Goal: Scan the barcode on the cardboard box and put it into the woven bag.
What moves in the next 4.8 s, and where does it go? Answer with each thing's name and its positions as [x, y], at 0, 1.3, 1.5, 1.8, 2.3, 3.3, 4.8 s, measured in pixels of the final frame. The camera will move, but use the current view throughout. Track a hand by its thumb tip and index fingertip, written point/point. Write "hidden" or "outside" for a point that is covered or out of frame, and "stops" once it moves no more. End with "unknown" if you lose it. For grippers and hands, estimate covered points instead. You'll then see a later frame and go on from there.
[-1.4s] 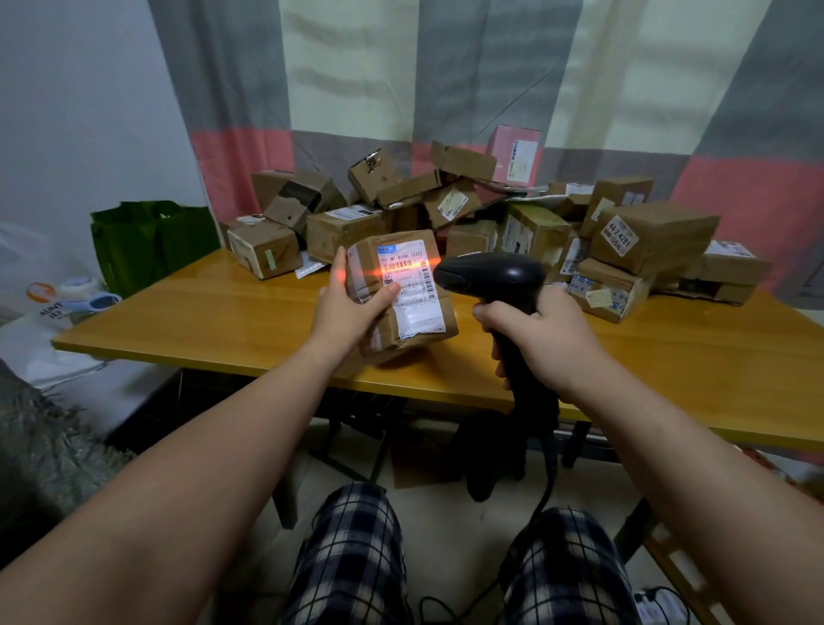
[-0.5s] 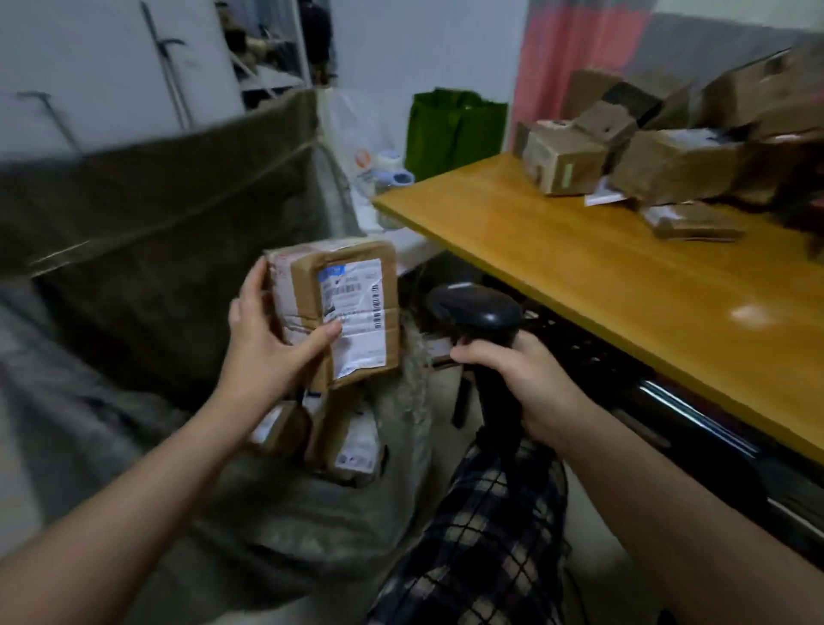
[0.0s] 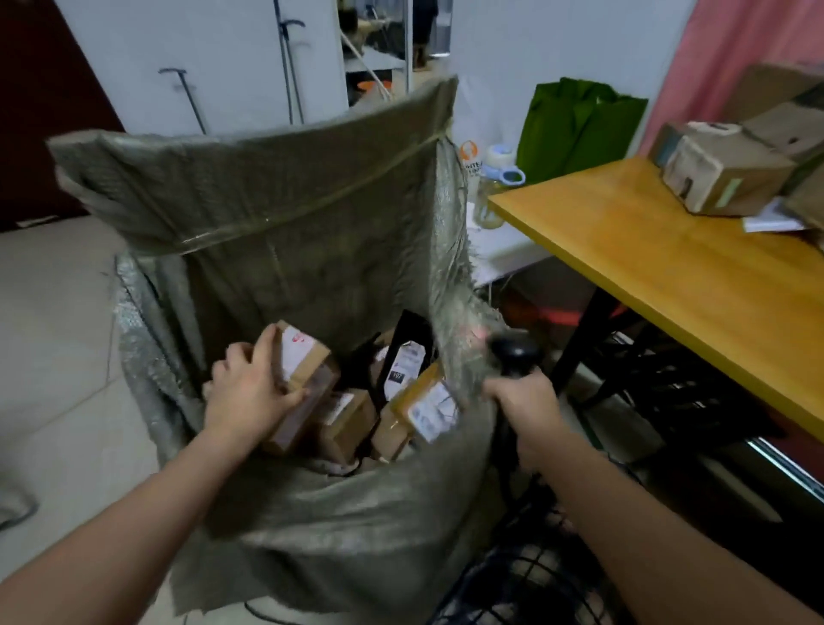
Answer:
black barcode scanner: [515, 374] [655, 389] outside outside outside outside outside
cardboard box with 15H label: [724, 170] [724, 170] [724, 170] [724, 170] [724, 170] [724, 170] outside
cardboard box with black tape: [788, 126] [788, 126] [788, 126] [788, 126] [813, 125] outside outside
left hand: [314, 386]/[268, 321] [535, 344]/[524, 308] [680, 330]/[669, 294] [819, 280]/[804, 242] [821, 105]/[778, 83] outside outside
right hand: [481, 385]/[487, 366] [615, 403]/[636, 381] [799, 362]/[809, 375] outside outside outside outside

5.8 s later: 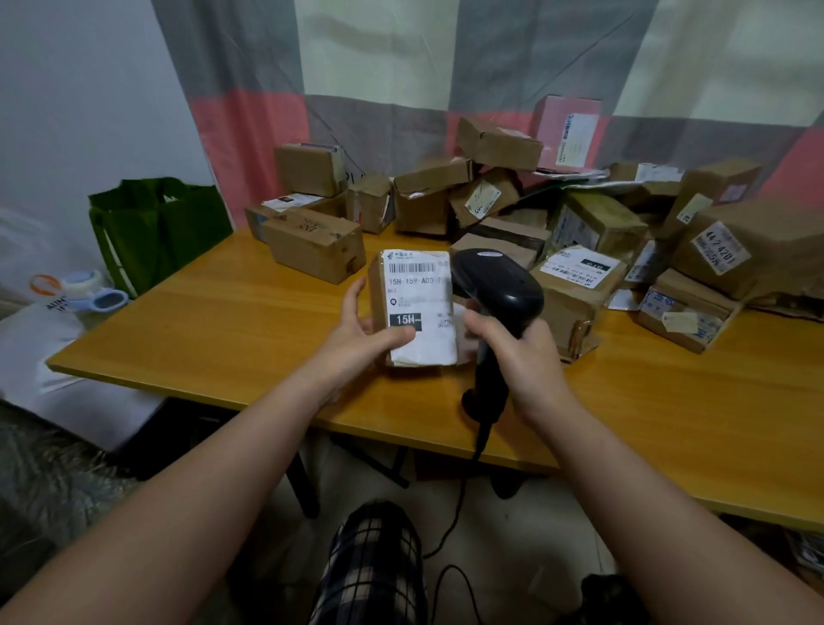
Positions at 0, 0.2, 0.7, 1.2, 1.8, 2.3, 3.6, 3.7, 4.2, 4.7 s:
black barcode scanner: [500, 322] [484, 339] [486, 334] [352, 401] [136, 560] [256, 493] [664, 362] [690, 352] [640, 335] [524, 341]
cardboard box with 15H label: [415, 308] [396, 296] [398, 290] [274, 364] outside [134, 599] hidden hidden hidden hidden
long cardboard box with 010 label: [574, 294] [574, 294] [574, 294] [574, 294] hidden hidden [590, 299] [597, 292] [522, 315] [421, 359]
left hand: [412, 332]/[368, 279] [405, 323]/[355, 264] [407, 317]/[358, 266] [295, 411]/[207, 347] outside outside/[49, 618] [569, 318]/[533, 267] [602, 313]/[547, 259] [460, 334]/[461, 283] [363, 315]/[349, 332]
right hand: [463, 315]/[463, 309] [449, 329]/[455, 344] [451, 324]/[455, 332] [320, 422]/[339, 437] [108, 618]/[136, 559] [254, 541]/[251, 477] [619, 348]/[636, 352] [647, 335]/[660, 340] [595, 336]/[611, 298] [481, 343]/[485, 329]

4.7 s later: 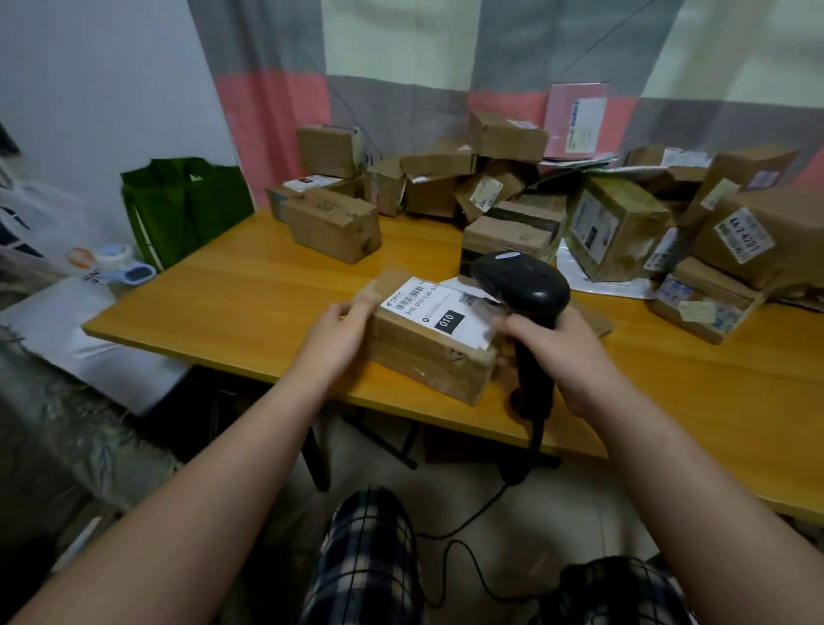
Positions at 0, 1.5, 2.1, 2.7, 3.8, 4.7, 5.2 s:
black barcode scanner: [530, 320] [494, 333] [514, 323] [481, 336] [179, 493] [560, 375] [605, 326]
long cardboard box with 010 label: [429, 335] [418, 283] [417, 276] [389, 284] [30, 580] hidden hidden
left hand: [374, 291]/[361, 309] [389, 231]/[383, 213] [386, 234]/[373, 212] [362, 242]/[344, 219] [68, 561]/[36, 524] [460, 339]/[451, 306] [538, 268]/[492, 224]
right hand: [488, 320]/[493, 307] [458, 324]/[474, 296] [473, 313]/[486, 315] [438, 337]/[450, 332] [175, 522]/[166, 498] [520, 367]/[534, 363] [569, 313]/[580, 314]

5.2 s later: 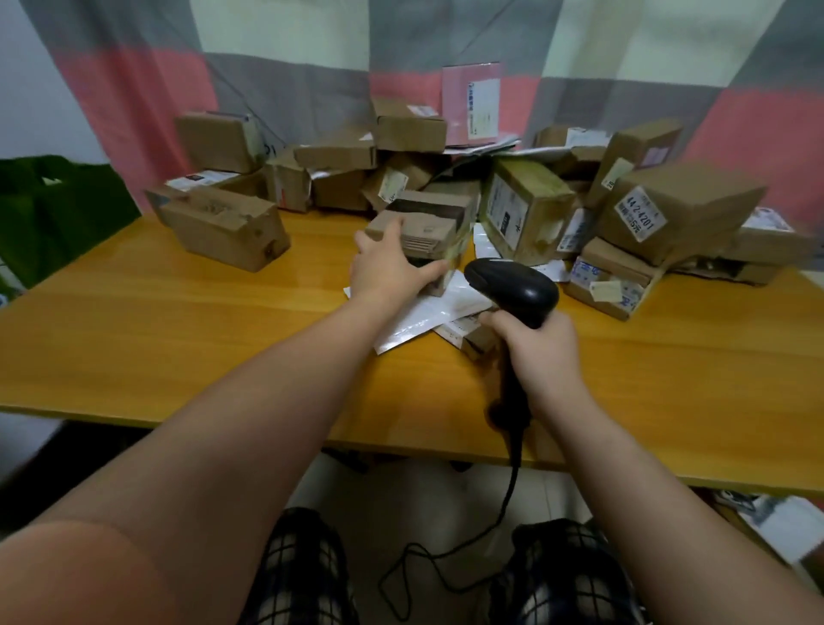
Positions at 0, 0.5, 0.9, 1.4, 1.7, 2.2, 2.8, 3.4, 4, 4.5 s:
black barcode scanner: [515, 322] [471, 345] [431, 376] [404, 376] [377, 362] [367, 370] outside outside [45, 546] [419, 393]
cardboard box with black tape: [418, 235] [344, 316] [342, 322] [284, 316] [284, 313] [274, 314] outside outside hidden hidden
left hand: [449, 262]/[399, 217] [285, 303]/[285, 319] [355, 318]/[300, 291] [295, 367]/[236, 304] [297, 366]/[237, 303] [285, 369]/[224, 305] outside outside outside [332, 385]/[313, 340]
right hand: [479, 311]/[489, 312] [432, 337]/[442, 321] [397, 367]/[404, 361] [365, 376]/[376, 368] [329, 354]/[343, 349] [319, 367]/[332, 358] outside outside [12, 584]/[28, 565] [379, 383]/[392, 372]

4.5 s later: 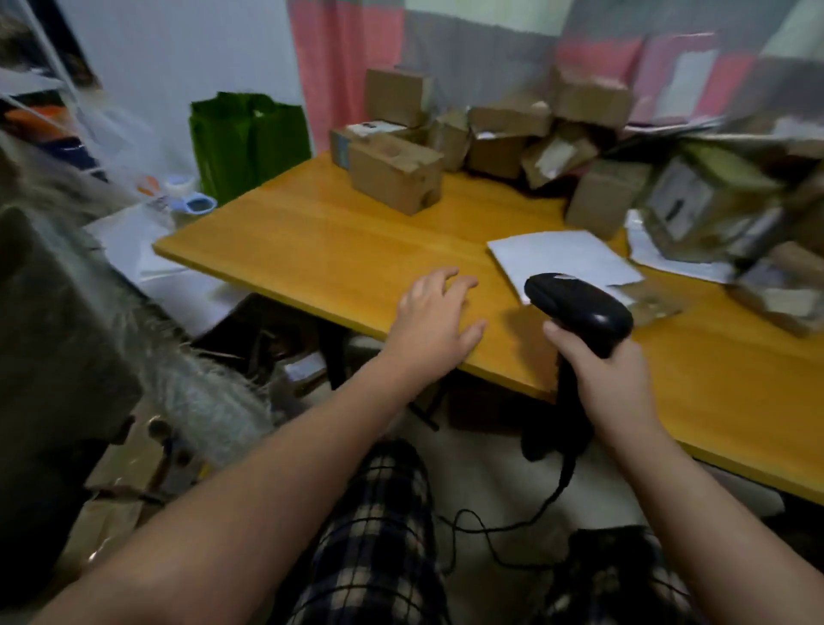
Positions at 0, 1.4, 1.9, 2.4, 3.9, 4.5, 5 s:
black barcode scanner: [579, 338] [621, 352] [591, 325] [598, 324] [99, 458] [201, 401] [573, 317]
white plastic mailer: [560, 262] [522, 295] [501, 256] [501, 257] outside outside hidden
left hand: [484, 318]/[472, 276] [449, 279]/[452, 284] [440, 281]/[440, 279] [439, 283]/[440, 281] outside [103, 443]/[96, 429] [447, 297]/[443, 284]
right hand: [542, 320]/[555, 313] [581, 330]/[597, 331] [546, 309]/[565, 301] [551, 308]/[570, 305] [84, 492]/[119, 480] [181, 424]/[202, 420] [533, 304]/[547, 305]

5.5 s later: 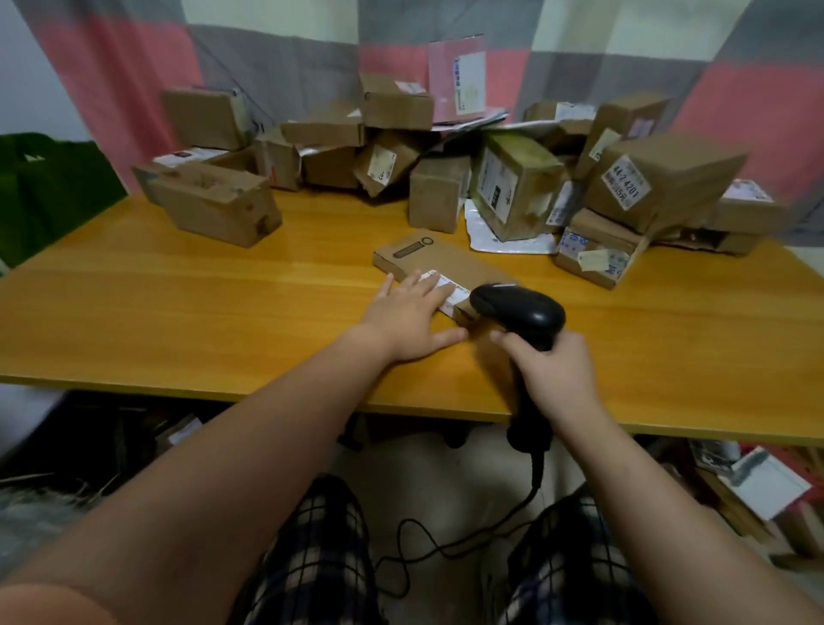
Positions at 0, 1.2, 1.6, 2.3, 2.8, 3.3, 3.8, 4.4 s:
black barcode scanner: [525, 341] [447, 332] [407, 365] [409, 380] [366, 395] outside outside [33, 488]
flat cardboard box: [440, 273] [309, 259] [334, 284] [334, 282] [269, 297] outside outside outside
left hand: [467, 328]/[451, 281] [289, 259]/[268, 189] [287, 318]/[251, 287] [297, 314]/[276, 295] [236, 345]/[211, 330] outside outside outside
right hand: [491, 329]/[504, 338] [401, 326]/[415, 306] [366, 362]/[376, 351] [370, 373]/[382, 373] [324, 395]/[335, 390] outside outside outside/[7, 508]

